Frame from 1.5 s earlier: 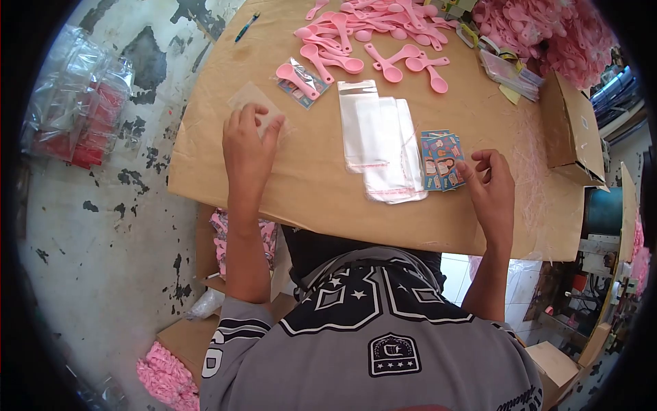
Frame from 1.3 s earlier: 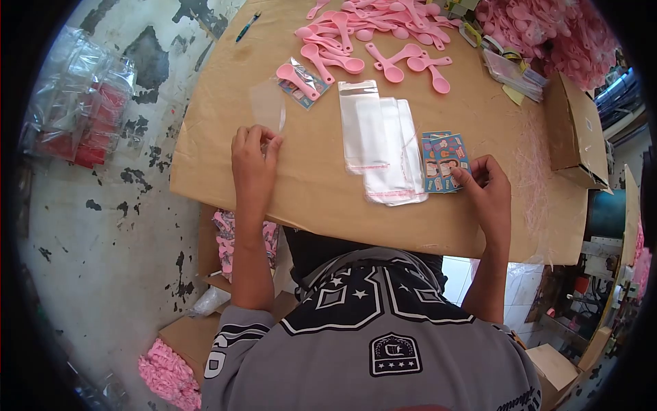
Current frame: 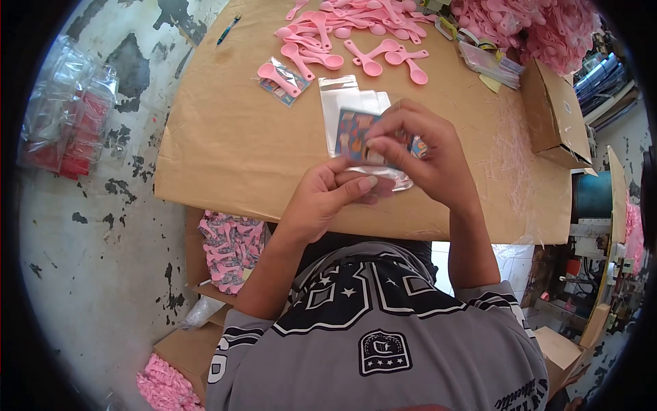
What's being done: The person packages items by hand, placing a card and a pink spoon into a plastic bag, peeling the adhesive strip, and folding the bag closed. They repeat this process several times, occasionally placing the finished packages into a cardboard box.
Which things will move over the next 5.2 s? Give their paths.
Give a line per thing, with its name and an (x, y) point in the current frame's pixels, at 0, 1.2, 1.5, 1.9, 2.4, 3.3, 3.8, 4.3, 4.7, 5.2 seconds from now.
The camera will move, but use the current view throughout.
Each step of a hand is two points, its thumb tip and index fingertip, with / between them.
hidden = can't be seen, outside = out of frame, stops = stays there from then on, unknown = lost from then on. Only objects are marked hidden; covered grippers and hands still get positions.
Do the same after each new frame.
clear plastic bag: (364, 177) (341, 143) (347, 152) (366, 148) (353, 155) (296, 147) (262, 147) (286, 132) (337, 144) (342, 149)
blue illustrated card: (368, 139) (384, 158) (374, 173) (365, 142) (350, 152) (289, 146) (254, 145) (277, 131) (331, 140) (339, 146)
pink plastic spoon: (404, 57) (404, 57) (404, 57) (404, 57) (404, 57) (404, 57) (423, 65) (347, 159) (326, 134) (333, 135)
left hand: (370, 179)/(378, 161) (346, 135)/(346, 115) (348, 139)/(351, 119) (363, 139)/(366, 120) (342, 131)/(328, 92) (267, 118)/(282, 106) (216, 135)/(237, 109) (240, 121)/(265, 97) (300, 118)/(332, 101) (323, 110)/(354, 101)
right hand: (379, 141)/(380, 132) (399, 159)/(402, 153) (385, 175)/(382, 168) (395, 160)/(397, 153) (377, 163)/(377, 154) (424, 97)/(418, 87) (428, 70)/(429, 64) (373, 177)/(366, 164) (367, 162)/(375, 148) (402, 162)/(388, 124)

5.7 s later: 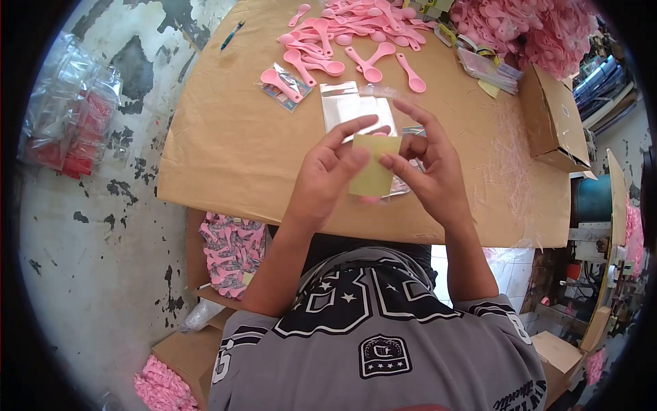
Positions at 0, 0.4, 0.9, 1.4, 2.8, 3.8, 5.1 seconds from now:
clear plastic bag: (374, 159) (371, 167) (382, 172) (366, 176) (381, 185) (267, 108) (267, 108)
blue illustrated card: (374, 164) (369, 175) (380, 184) (366, 179) (381, 185) (271, 108) (271, 108)
pink plastic spoon: (372, 198) (370, 202) (367, 205) (365, 209) (387, 216) (264, 106) (264, 106)
clear plastic bag: (341, 107) (341, 107) (341, 107) (341, 107) (341, 107) (347, 120) (296, 153)
blue illustrated card: (425, 149) (425, 149) (425, 149) (425, 149) hidden (427, 153) (456, 178)
left hand: (358, 140)/(372, 121) (379, 144)/(374, 114) (391, 169)/(387, 126) (367, 155)/(369, 139) (364, 160)/(361, 143) (335, 128)/(314, 130) (280, 157)/(276, 159)
right hand: (386, 160)/(397, 109) (411, 135)/(426, 108) (408, 132)/(411, 120) (472, 132)/(466, 132) (408, 164)/(411, 140) (440, 161)/(452, 160) (473, 182)/(463, 179)

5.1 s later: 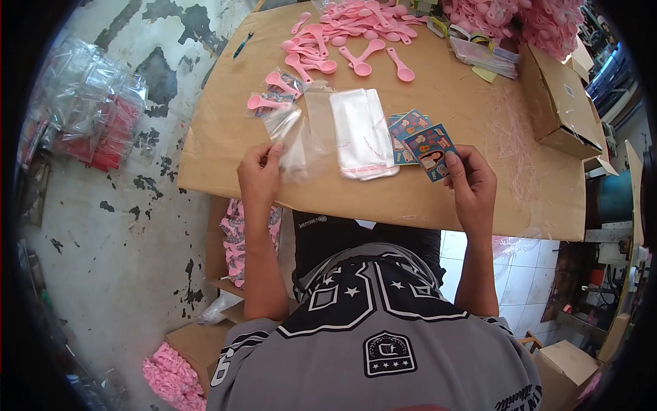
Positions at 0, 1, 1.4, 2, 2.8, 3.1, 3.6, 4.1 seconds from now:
clear plastic bag: (287, 139) (260, 119) (316, 116) (351, 122) (336, 128) (331, 125) (302, 125) (279, 120)
blue illustrated card: (433, 152) (349, 135) (365, 130) (368, 133) (340, 131) (329, 123) (301, 125) (273, 116)
pink plastic spoon: (400, 66) (400, 66) (400, 66) (400, 66) (400, 66) (400, 66) (401, 66) (412, 84)
left hand: (277, 144)/(276, 148) (258, 121)/(263, 117) (317, 115)/(321, 106) (350, 119)/(355, 109) (319, 103)/(311, 74) (321, 104)/(332, 85) (279, 100)/(299, 92) (245, 103)/(264, 86)
right hand: (450, 154)/(443, 154) (362, 135)/(366, 134) (378, 130)/(378, 129) (396, 139)/(397, 132) (356, 132)/(362, 132) (347, 129)/(362, 130) (408, 59)/(393, 51) (424, 89)/(425, 82)

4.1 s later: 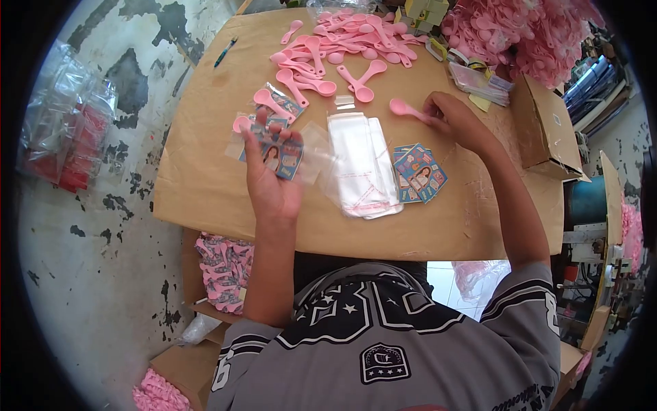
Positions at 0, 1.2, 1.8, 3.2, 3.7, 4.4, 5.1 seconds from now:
clear plastic bag: (279, 154) (316, 143) (300, 135) (361, 170) (400, 165) (386, 188) (378, 181)
blue illustrated card: (273, 151) (310, 139) (292, 133) (356, 161) (399, 173) (386, 198) (378, 182)
pink plastic spoon: (413, 112) (365, 165) (390, 155) (351, 149) (392, 209) (382, 210) (373, 211)
left hand: (240, 134)/(262, 113) (281, 118)/(301, 94) (261, 119)/(280, 92) (349, 126)/(375, 118) (371, 145)/(383, 128) (388, 186)/(382, 139) (381, 166)/(382, 148)
right hand: (428, 121)/(429, 113) (401, 179)/(397, 168) (427, 172)/(425, 166) (404, 171)/(386, 158) (406, 175)/(412, 135) (406, 148)/(409, 133) (473, 154)/(472, 150)

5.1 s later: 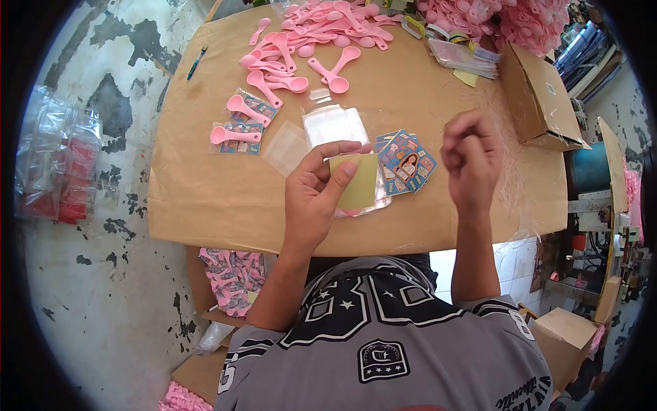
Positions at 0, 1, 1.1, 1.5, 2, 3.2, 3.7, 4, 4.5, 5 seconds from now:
clear plastic bag: (353, 180) (362, 187) (364, 193) (360, 189) (204, 147) stops
blue illustrated card: (353, 182) (362, 186) (364, 192) (360, 189) (206, 148) stops
pink plastic spoon: (352, 213) (362, 218) (367, 229) (292, 191) (200, 143) stops
clear plastic bag: (287, 149) (287, 149) (287, 149) (287, 149) (287, 149) (312, 180) (320, 187) (324, 181) (307, 193) (319, 199)
blue illustrated card: (409, 161) (409, 161) (409, 161) (409, 161) (409, 161) (359, 178) (362, 175) (381, 166) (342, 189) (358, 188)
left hand: (354, 164)/(356, 143) (325, 178)/(328, 169) (328, 178)/(331, 170) (333, 183)/(328, 147) (250, 168)/(242, 151) (309, 193)/(304, 183) (303, 188)/(290, 161) (289, 192)/(290, 170) (296, 187)/(274, 162) (297, 190)/(327, 194)
right hand: (458, 137)/(456, 133) (380, 162)/(372, 164) (386, 164)/(379, 164) (379, 168)/(378, 140) (435, 149)/(445, 137) (371, 187)/(372, 175) (373, 180)/(372, 167) (392, 174)/(389, 161) (344, 209)/(349, 193) (362, 187)/(367, 188)

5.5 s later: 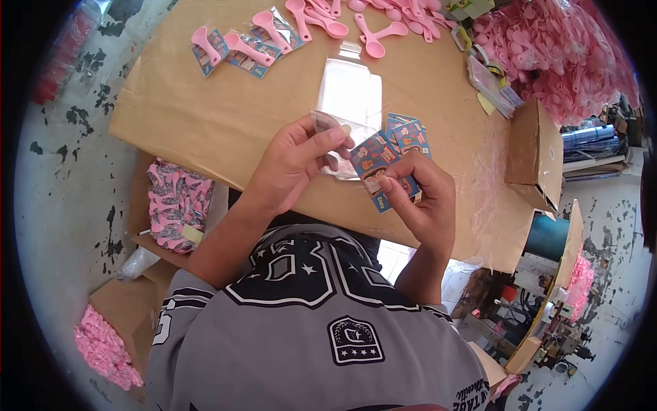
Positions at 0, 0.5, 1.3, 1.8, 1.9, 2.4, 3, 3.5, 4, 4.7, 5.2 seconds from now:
clear plastic bag: (334, 142) (315, 113) (354, 119) (366, 118) (362, 118) (359, 136) (288, 101) (281, 124) (287, 116) (291, 113) (256, 64)
blue illustrated card: (384, 171) (405, 150) (377, 140) (366, 117) (358, 118) (355, 133) (297, 104) (286, 124) (283, 120) (282, 119) (249, 87)
pink plastic spoon: (299, 17) (299, 17) (299, 17) (299, 17) (299, 17) (299, 17) (299, 17) (297, 11) (337, 7) (430, 32) (417, 70)
left hand: (334, 129)/(341, 130) (318, 101)/(326, 89) (350, 113)/(348, 93) (367, 122)/(369, 98) (362, 115)/(360, 81) (364, 107)/(366, 72) (295, 78)/(310, 72) (287, 102)/(305, 100) (286, 101)/(306, 99) (280, 101)/(301, 100) (228, 66)/(252, 56)
right hand: (383, 179)/(388, 180) (413, 165)/(421, 142) (398, 159)/(402, 139) (383, 133)/(391, 121) (376, 142)/(376, 133) (370, 150)/(383, 158) (374, 161)/(375, 152) (297, 12)/outside (345, 11)/outside (433, 35)/(432, 42) (429, 95)/(423, 77)

